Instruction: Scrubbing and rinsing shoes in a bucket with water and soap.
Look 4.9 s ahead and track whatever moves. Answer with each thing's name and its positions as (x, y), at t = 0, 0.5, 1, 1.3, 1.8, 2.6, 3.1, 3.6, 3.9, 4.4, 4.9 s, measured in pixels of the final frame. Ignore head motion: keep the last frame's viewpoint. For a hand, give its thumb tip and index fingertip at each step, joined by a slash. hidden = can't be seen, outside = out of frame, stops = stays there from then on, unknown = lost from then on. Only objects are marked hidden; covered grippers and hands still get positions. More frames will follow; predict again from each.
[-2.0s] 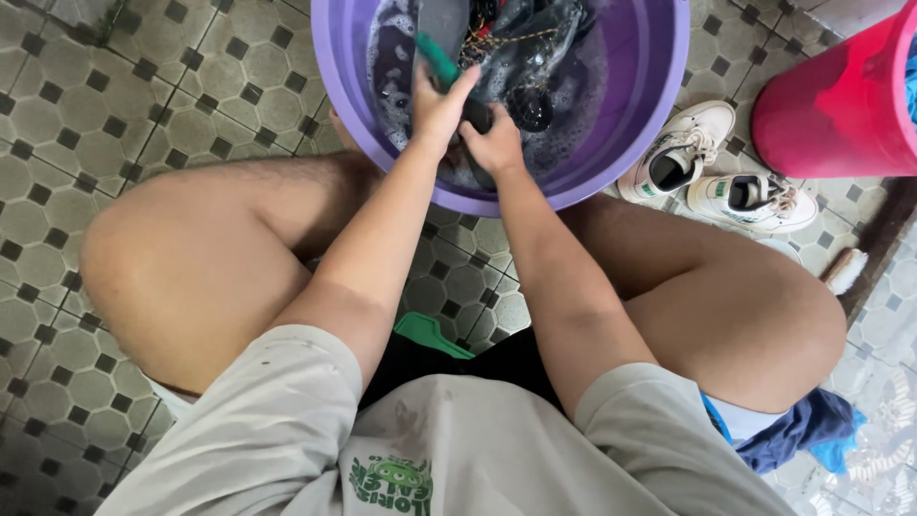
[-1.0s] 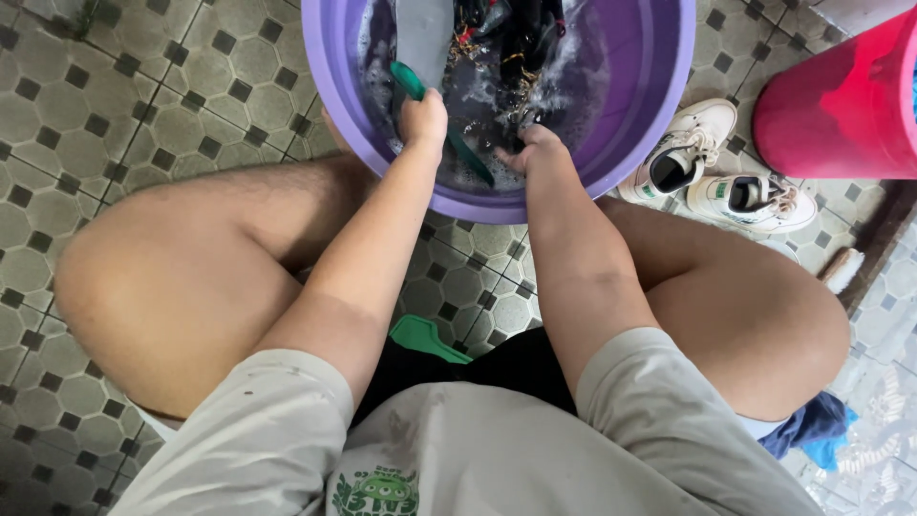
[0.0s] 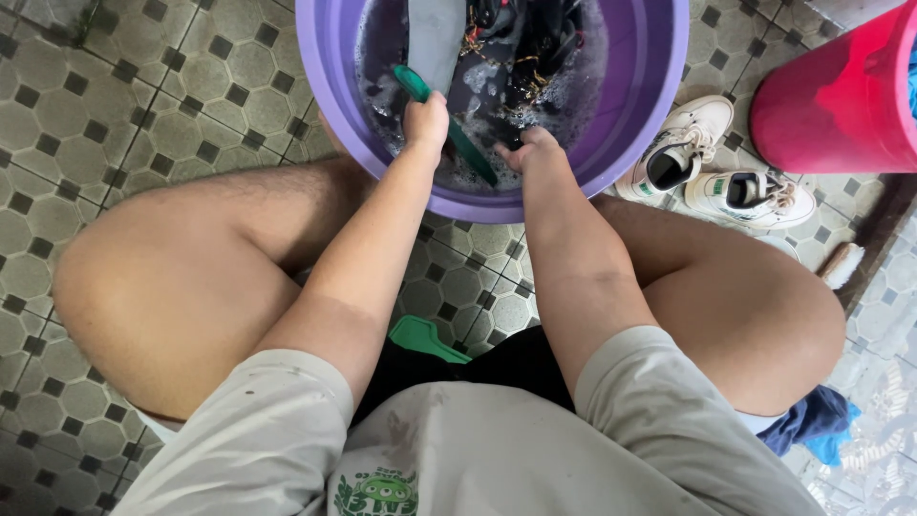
left hand: (438, 94)/(435, 97) (437, 95)/(435, 95) (438, 97)/(435, 97) (438, 98)/(435, 98) (439, 100)/(437, 102) (425, 97)/(402, 90) (429, 102)/(398, 91) (428, 103)/(398, 95) (425, 103)/(395, 93) (423, 103)/(392, 92) (441, 110)/(416, 95)
right hand: (524, 134)/(516, 126) (523, 133)/(513, 127) (522, 136)/(512, 132) (521, 136)/(509, 131) (521, 135)/(510, 130) (519, 137)/(511, 134) (521, 142)/(515, 145) (487, 134)/(481, 133) (483, 137)/(478, 131) (492, 130)/(487, 127) (468, 116)/(471, 120)

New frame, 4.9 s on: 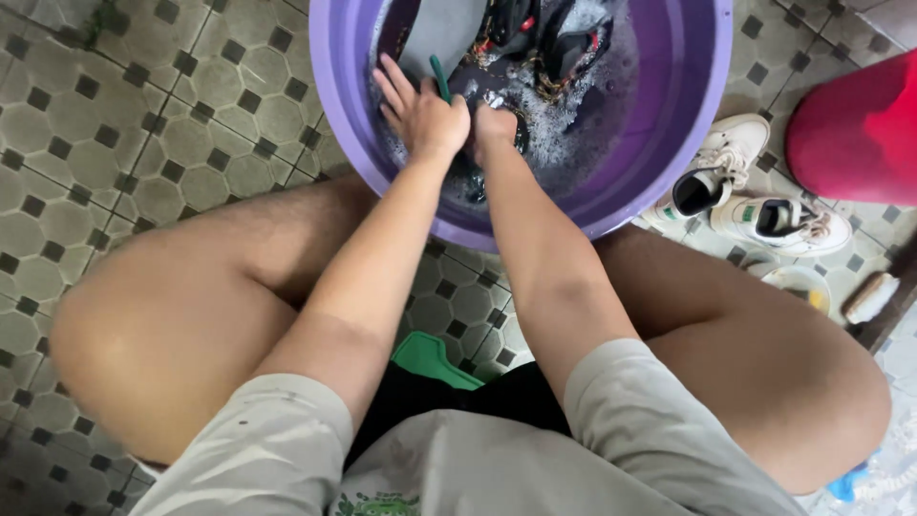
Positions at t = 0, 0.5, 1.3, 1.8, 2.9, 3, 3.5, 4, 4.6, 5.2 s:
green and gray insole: (450, 103) (443, 132) (408, 124) (408, 124) (407, 108) (407, 110) (399, 103) (401, 100) (405, 110) (412, 115)
black and orange shoe: (576, 49) (576, 49) (576, 49) (576, 49) (576, 49) (576, 49) (576, 49) (590, 89) (591, 83) (572, 74)
black and orange shoe: (510, 26) (510, 26) (542, 50) (542, 58) (474, 124) stops
left hand: (454, 96)/(427, 79) (442, 120)/(419, 102) (411, 103)/(386, 87) (413, 103)/(385, 87) (397, 82)/(375, 91) (394, 78)/(373, 85) (392, 79)/(380, 78) (400, 75)/(385, 77) stops
right hand: (481, 100)/(485, 104) (458, 57)/(468, 64) (500, 78)/(534, 91) (492, 82)/(545, 92) (455, 132)/(463, 107) (465, 123)/(490, 104) (482, 93)/(493, 98) (549, 42)/(550, 46) (517, 40)/(530, 35) (549, 88)/(577, 64)

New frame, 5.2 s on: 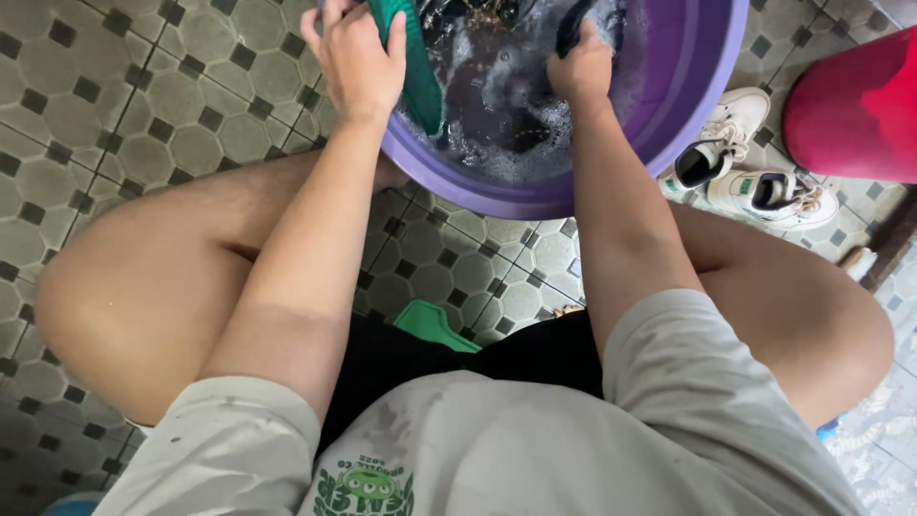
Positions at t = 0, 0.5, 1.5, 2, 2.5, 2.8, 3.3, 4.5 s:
green and gray insole: (413, 57) (418, 51) (557, 33) (541, 38) (523, 44) (551, 25) (558, 2) outside
black and orange shoe: (580, 26) (551, 35) (551, 100) stops
left hand: (402, 17)/(387, 20) (417, 17)/(402, 10) (532, 49)/(522, 13) unknown
right hand: (552, 51)/(582, 27) (500, 63)/(544, 20) unknown

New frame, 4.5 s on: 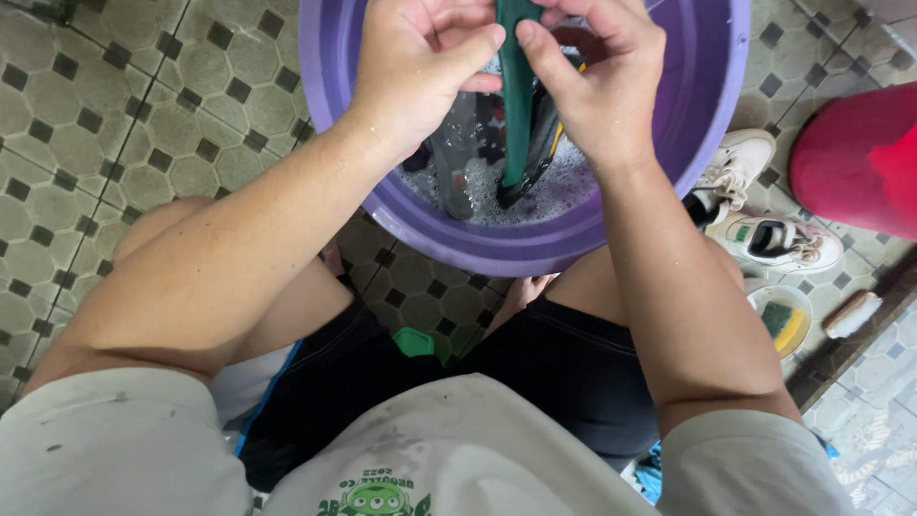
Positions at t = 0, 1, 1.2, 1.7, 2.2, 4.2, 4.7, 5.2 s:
green and gray insole: (517, 79) (514, 81) (493, 74) (496, 99) (531, 100) (513, 69) (492, 75) (495, 88)
left hand: (495, 30)/(504, 3) (473, 25)/(471, 23) (458, 13)/(459, 24) (475, 39)/(442, 63) (507, 68)/(509, 40) (488, 48)/(470, 27) (466, 21)/(453, 36) (470, 18)/(477, 25)
right hand: (525, 28)/(541, 4) outside (546, 10)/(544, 23) (532, 16)/(528, 24) (535, 11)/(525, 17) unknown

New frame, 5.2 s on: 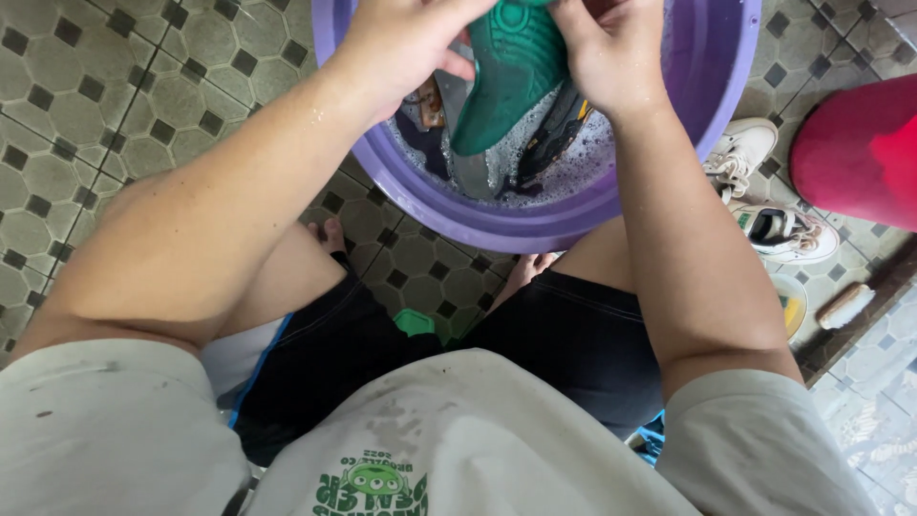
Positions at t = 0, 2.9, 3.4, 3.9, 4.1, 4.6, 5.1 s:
green and gray insole: (509, 64) (489, 70) (499, 90) (502, 107) (507, 62) (482, 72) (471, 75)
left hand: outside (468, 85)/(471, 47) (492, 106)/(480, 66) (459, 88)/(555, 19) (470, 71)/(509, 4) (449, 54)/(448, 44) (451, 58)/(450, 50)
right hand: outside/(554, 1) (506, 77)/(486, 49) (517, 155)/(482, 111) (480, 97)/(480, 108) (473, 129)/(489, 124) (471, 114)/(498, 92) (468, 105)/(483, 50)

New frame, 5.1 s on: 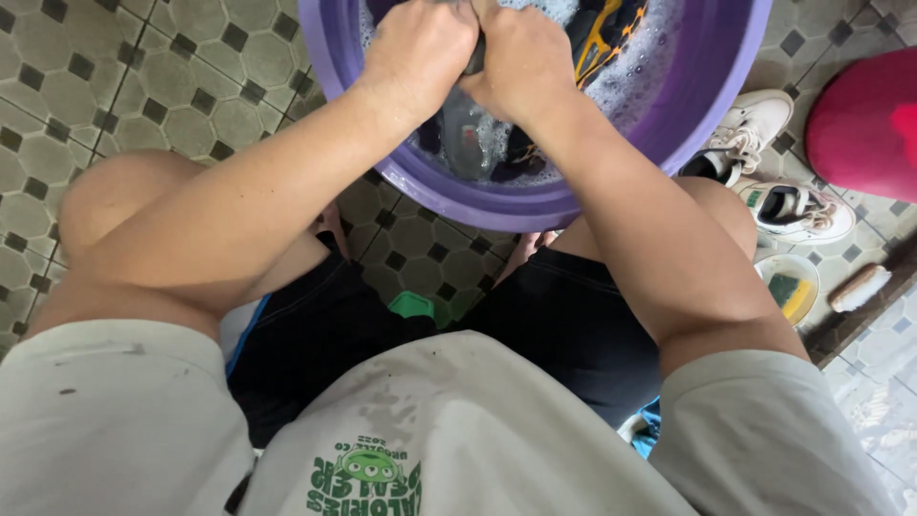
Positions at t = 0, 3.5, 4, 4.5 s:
gray insole: (463, 132) hidden (455, 108) (419, 126)

